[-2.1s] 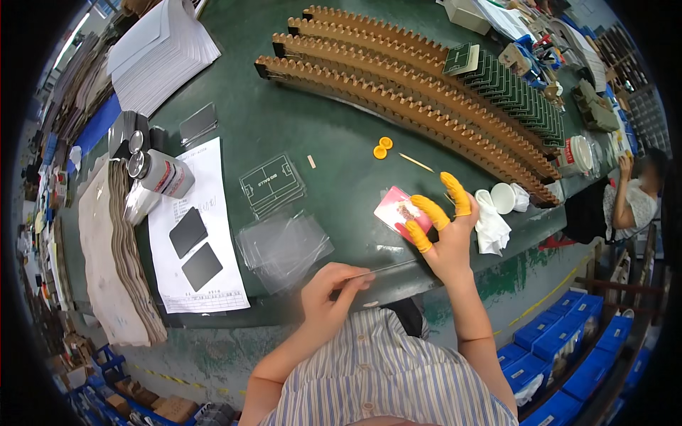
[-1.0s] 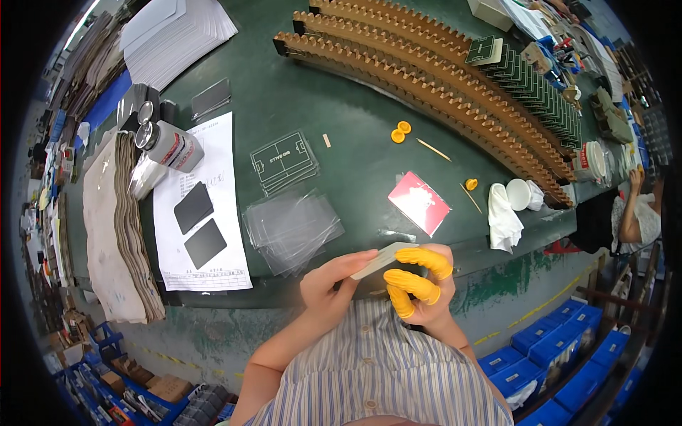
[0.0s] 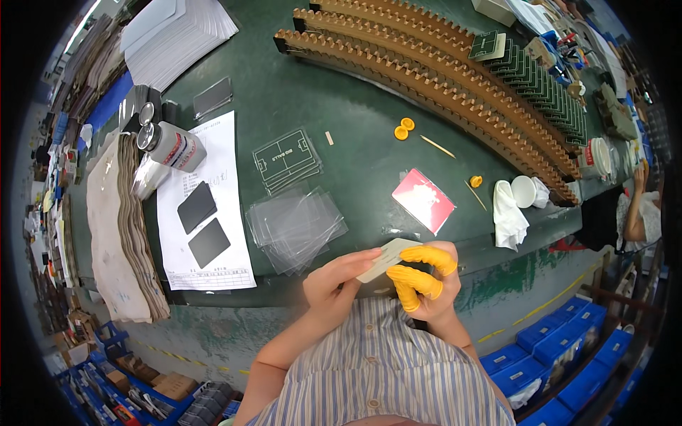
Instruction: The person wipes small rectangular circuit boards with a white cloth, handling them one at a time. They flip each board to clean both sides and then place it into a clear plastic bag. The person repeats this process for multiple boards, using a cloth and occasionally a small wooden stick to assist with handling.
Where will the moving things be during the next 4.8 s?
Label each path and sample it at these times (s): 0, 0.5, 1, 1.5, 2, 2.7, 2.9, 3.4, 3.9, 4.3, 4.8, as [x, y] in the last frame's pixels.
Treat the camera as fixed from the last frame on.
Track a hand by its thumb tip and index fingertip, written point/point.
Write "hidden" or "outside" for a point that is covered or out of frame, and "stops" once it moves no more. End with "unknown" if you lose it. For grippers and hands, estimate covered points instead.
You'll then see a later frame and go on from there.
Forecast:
right hand: [394, 279]/[393, 269] [396, 279]/[397, 267] [401, 275]/[401, 264] [406, 271]/[404, 261] [409, 268]/[411, 259] [389, 286]/[385, 279] [386, 288]/[380, 281] [386, 287]/[383, 280] [384, 286]/[381, 280] [388, 282]/[389, 271] [391, 282]/[392, 271]

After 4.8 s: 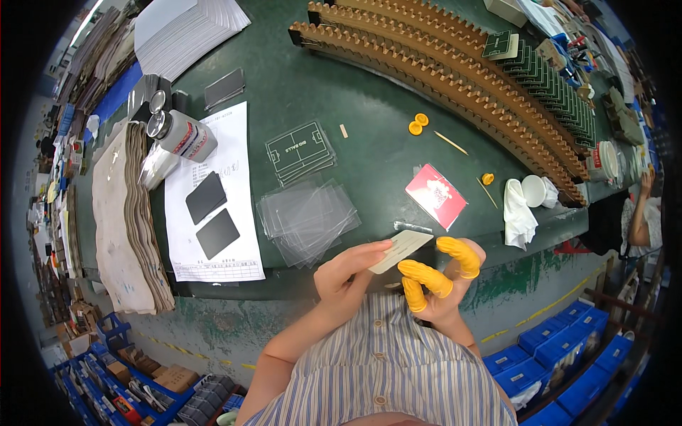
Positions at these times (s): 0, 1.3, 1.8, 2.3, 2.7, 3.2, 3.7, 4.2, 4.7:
right hand: [403, 276]/[405, 265] [394, 281]/[391, 271] [399, 274]/[397, 265] [397, 276]/[396, 267] [404, 270]/[404, 259] [400, 272]/[400, 263] [404, 268]/[405, 258] [402, 270]/[405, 259] [405, 267]/[410, 254]

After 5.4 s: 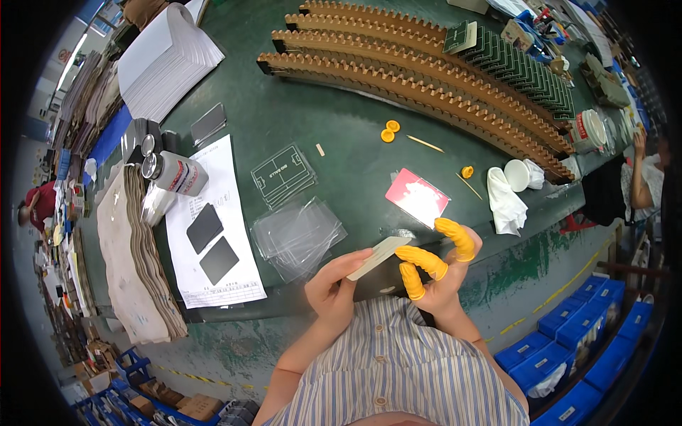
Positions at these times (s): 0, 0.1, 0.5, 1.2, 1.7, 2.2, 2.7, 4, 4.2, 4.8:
thin green and cream rectangular board: [378, 258] [377, 258] [378, 258] [381, 264] [388, 268] [380, 264] stops
left hand: [358, 269]/[358, 265] [359, 269]/[358, 265] [358, 270]/[357, 266] [362, 278]/[371, 272] [366, 281]/[370, 273] [360, 276]/[356, 270] stops

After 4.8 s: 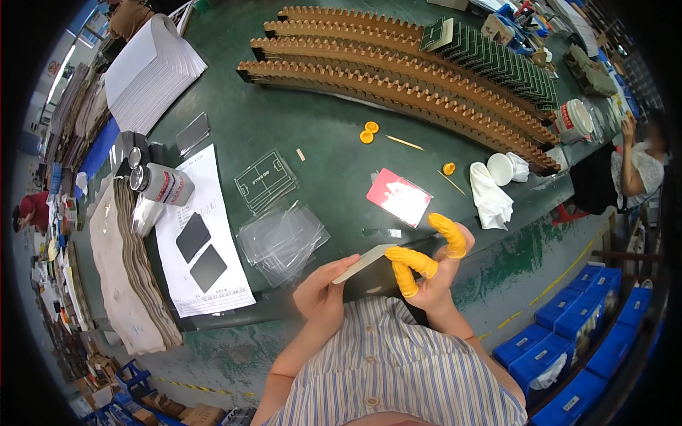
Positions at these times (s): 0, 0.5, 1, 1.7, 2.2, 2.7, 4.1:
right hand: [394, 263]/[394, 248] [399, 256]/[399, 244] [403, 211]/[414, 188] [396, 212]/[407, 190] [418, 211]/[430, 190] [393, 268]/[395, 252] [390, 263]/[392, 247]

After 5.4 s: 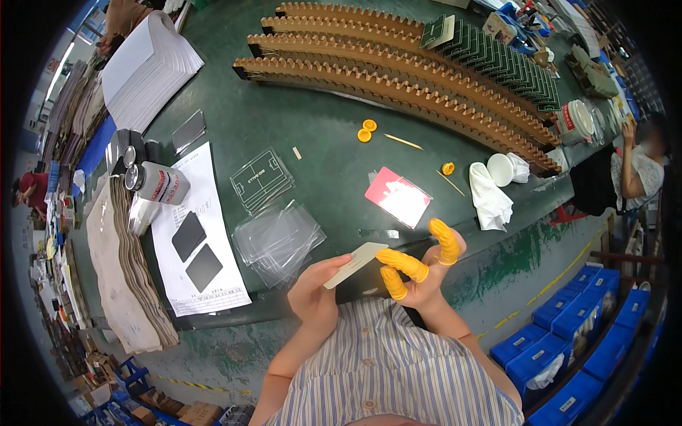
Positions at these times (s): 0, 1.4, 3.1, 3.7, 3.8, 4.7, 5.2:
thin green and cream rectangular board: [356, 264] hidden [354, 265] [350, 265] [350, 265] [340, 265] [354, 269]
right hand: [380, 270]/[382, 251] [380, 272]/[383, 254] [375, 275]/[373, 261] [385, 264]/[386, 248] [386, 262]/[386, 247] [386, 265]/[388, 246] [378, 276]/[436, 215]

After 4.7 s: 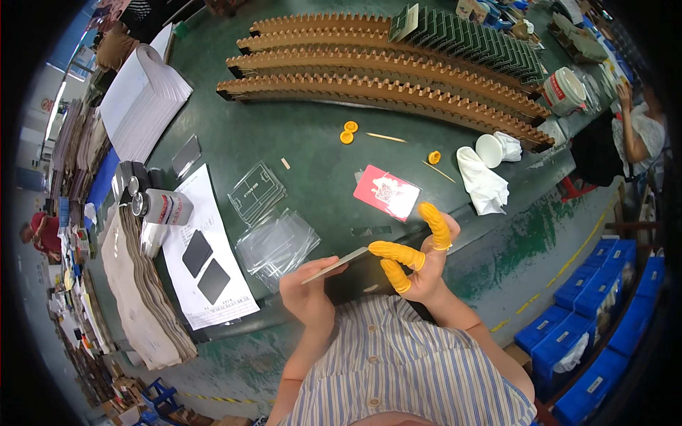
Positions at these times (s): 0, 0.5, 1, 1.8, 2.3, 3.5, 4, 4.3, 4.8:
thin green and cream rectangular board: [336, 265] [349, 268] [355, 272] [353, 275] [351, 275] [360, 278] [366, 280] stops
left hand: [314, 271]/[310, 269] [344, 277]/[332, 272] [368, 278]/[365, 267] [363, 276]/[362, 265] [360, 277]/[356, 271] [360, 279]/[359, 274] stops
right hand: [379, 261]/[379, 242] [373, 273]/[420, 205] [379, 276]/[393, 245] [380, 272]/[372, 263] [377, 270]/[369, 263] [383, 271]/[376, 268] [384, 276]/[382, 270] [383, 276]/[380, 269] [384, 274]/[392, 245]

